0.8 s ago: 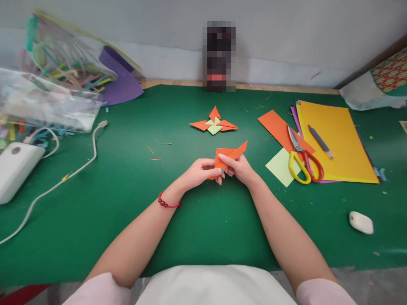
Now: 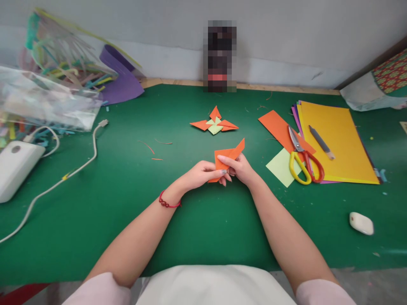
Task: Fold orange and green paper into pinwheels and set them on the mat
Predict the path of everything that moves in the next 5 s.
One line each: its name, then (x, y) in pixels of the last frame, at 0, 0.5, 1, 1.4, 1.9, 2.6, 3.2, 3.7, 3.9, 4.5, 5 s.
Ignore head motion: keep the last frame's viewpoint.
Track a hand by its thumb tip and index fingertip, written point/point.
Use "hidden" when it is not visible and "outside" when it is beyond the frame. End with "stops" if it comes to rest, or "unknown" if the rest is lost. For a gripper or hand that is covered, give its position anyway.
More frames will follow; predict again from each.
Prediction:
folded orange paper piece: (226, 159) (225, 159) (223, 161) (230, 154) (232, 153) (233, 152) (229, 152) stops
left hand: (228, 172)/(229, 182) (228, 173)/(229, 183) (229, 173)/(226, 185) (229, 172)/(225, 183) (225, 161)/(219, 182) (229, 164)/(222, 179) (231, 172)/(224, 181) (230, 172)/(223, 180) (229, 172)/(223, 180) (231, 171)/(226, 172) (222, 163)/(220, 179)
right hand: (218, 157)/(224, 168) (218, 158)/(223, 168) (216, 161)/(223, 172) (223, 153)/(229, 164) (226, 148)/(233, 163) (227, 147)/(232, 161) (225, 150)/(229, 165) (224, 151)/(229, 166) (224, 151)/(228, 165) (226, 150)/(228, 167) (221, 153)/(225, 168)

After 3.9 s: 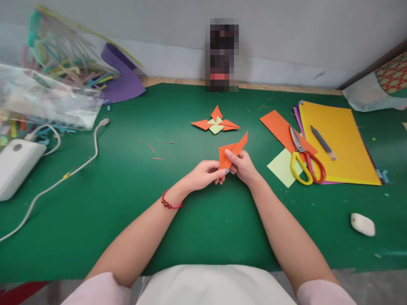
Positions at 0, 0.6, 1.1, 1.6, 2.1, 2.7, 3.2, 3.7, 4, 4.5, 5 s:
left hand: (230, 172)/(224, 180) (233, 171)/(226, 172) (224, 163)/(221, 179) (222, 162)/(221, 180) (222, 160)/(217, 174) (229, 166)/(220, 178) (227, 166)/(219, 178) (231, 174)/(229, 174) (231, 175)/(227, 179) (228, 172)/(229, 175) (226, 163)/(228, 170)
right hand: (225, 151)/(229, 165) (227, 149)/(229, 166) (223, 153)/(226, 168) (220, 153)/(227, 168) (225, 153)/(234, 161) (222, 157)/(230, 163) (222, 153)/(228, 163) (222, 154)/(227, 163) (222, 156)/(223, 163) (224, 152)/(223, 159) (222, 149)/(222, 156)

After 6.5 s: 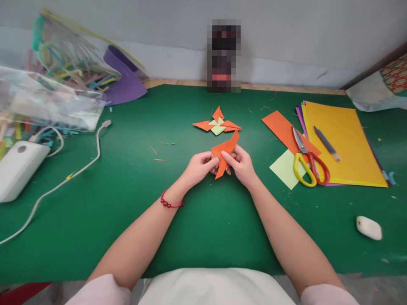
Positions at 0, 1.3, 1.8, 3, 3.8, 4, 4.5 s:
folded orange paper piece: (224, 152) (211, 152) (212, 154) (211, 154) (213, 152) (212, 152) (215, 151)
left hand: (222, 159)/(214, 168) (212, 146)/(206, 151) (215, 148)/(209, 151) (218, 154)/(214, 146) (220, 154)/(215, 150) (220, 155)/(215, 150) (219, 150)/(218, 146)
right hand: (222, 153)/(222, 153) (222, 159)/(214, 154) (223, 161)/(215, 160) (223, 161)/(218, 161) (218, 156)/(223, 155) (217, 156)/(221, 155) (220, 153)/(224, 155)

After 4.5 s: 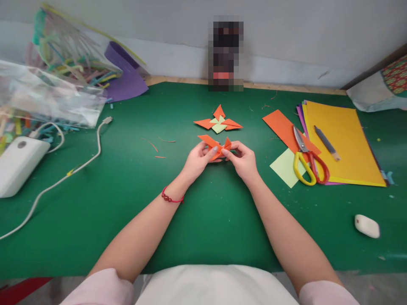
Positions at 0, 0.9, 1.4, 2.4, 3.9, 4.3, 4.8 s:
folded orange paper piece: (216, 149) (219, 144) (219, 144) (223, 145) (217, 150) (216, 152) (215, 153)
left hand: (220, 147)/(218, 144) (224, 151)/(220, 154) (223, 149)/(220, 153) (225, 153)/(225, 152) (226, 157)/(221, 165) (227, 158)/(219, 169) (227, 158)/(218, 172)
right hand: (221, 151)/(225, 153) (225, 147)/(229, 151) (224, 147)/(228, 151) (228, 146)/(232, 151) (225, 151)/(229, 167) (226, 152)/(229, 170) (223, 153)/(231, 170)

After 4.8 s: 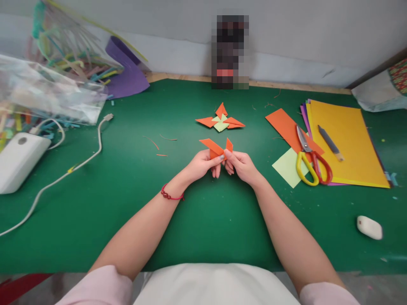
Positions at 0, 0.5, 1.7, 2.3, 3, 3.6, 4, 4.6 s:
folded orange paper piece: (218, 152) (217, 150) (217, 151) (221, 154) (225, 149) stops
left hand: (229, 157)/(220, 170) (229, 158)/(222, 169) (228, 159)/(220, 165) (232, 163)/(224, 175) (231, 157)/(227, 170) stops

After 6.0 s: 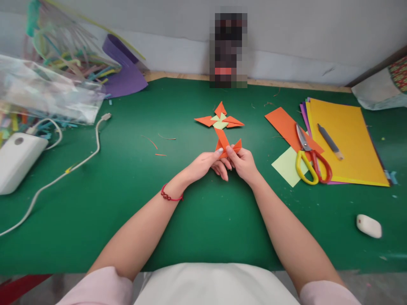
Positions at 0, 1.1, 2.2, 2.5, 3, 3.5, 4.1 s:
left hand: (226, 148)/(230, 170) (228, 154)/(227, 167) (229, 156)/(226, 171) (229, 155)/(224, 169) (226, 149)/(230, 170) (229, 154)/(228, 168) (231, 155)/(230, 168)

